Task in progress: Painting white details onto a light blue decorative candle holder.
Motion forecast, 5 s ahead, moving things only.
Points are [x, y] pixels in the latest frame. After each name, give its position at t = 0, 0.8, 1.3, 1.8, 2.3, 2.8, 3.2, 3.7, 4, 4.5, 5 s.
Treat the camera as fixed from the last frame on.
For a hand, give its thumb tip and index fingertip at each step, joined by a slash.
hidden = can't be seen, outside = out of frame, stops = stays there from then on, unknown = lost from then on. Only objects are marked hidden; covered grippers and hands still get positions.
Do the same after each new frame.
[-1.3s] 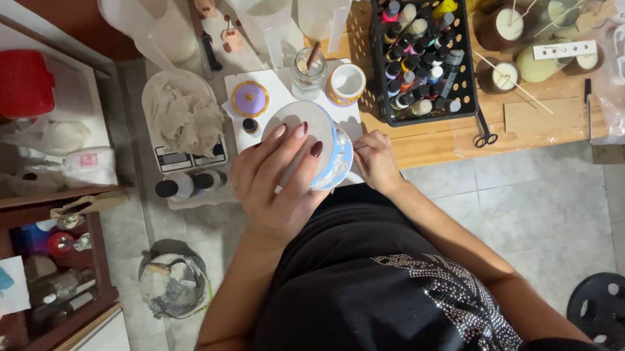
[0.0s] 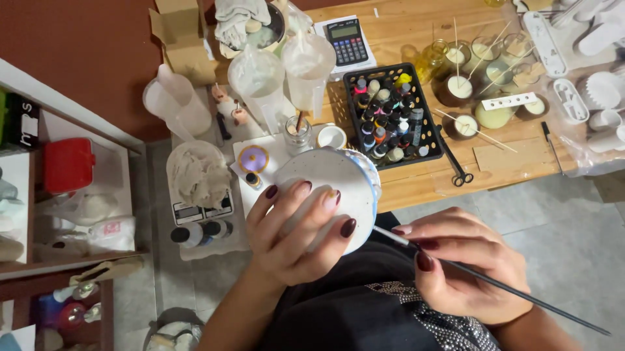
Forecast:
light blue decorative candle holder: [327, 198] [328, 197] [326, 196] [323, 193] [336, 189] [331, 209] [334, 209] [336, 212] [335, 213] [334, 182] [266, 198]
thin black paintbrush: [488, 280] [490, 280] [486, 277] [477, 284] [510, 263] [493, 281] [496, 281] [503, 277] [506, 275] [469, 213] [381, 189]
left hand: [342, 220]/[347, 229] [344, 224]/[349, 229] [343, 221]/[347, 226] [341, 217]/[337, 222] [340, 212]/[319, 202] [339, 228]/[341, 239] [340, 229]/[345, 239] [342, 231]/[346, 241] [339, 232]/[345, 242] [357, 215]/[311, 161] [254, 217]/[241, 191]
right hand: [420, 253]/[436, 240] [417, 247]/[428, 233] [416, 243]/[430, 232] [411, 252]/[424, 239] [458, 235]/[476, 227] [423, 246]/[441, 238] [422, 245]/[440, 237] [429, 245]/[443, 237] [428, 248]/[445, 240] [451, 198]/[449, 183] [384, 188]/[379, 179]

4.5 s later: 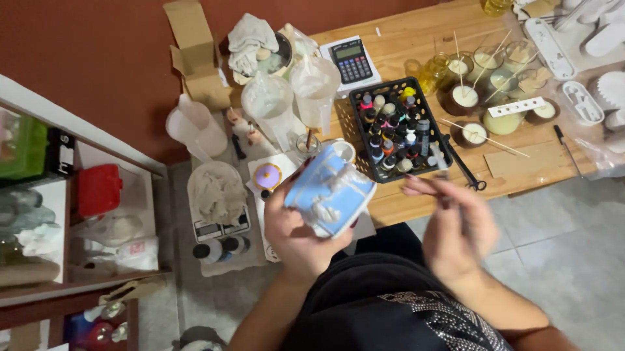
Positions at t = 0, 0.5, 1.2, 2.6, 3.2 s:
light blue decorative candle holder: [330, 193] [269, 211] [274, 257] [337, 255] [338, 260]
thin black paintbrush: [461, 216] [380, 197] [326, 239] [472, 310] [464, 311]
left hand: [354, 224]/[308, 174] [258, 229]/[244, 205] [270, 265]/[256, 249] [349, 274]/[344, 273] [347, 281]/[351, 280]
right hand: [443, 203]/[440, 188] [383, 196]/[378, 187] [320, 242]/[317, 237] [412, 281]/[417, 275] [396, 280]/[403, 272]

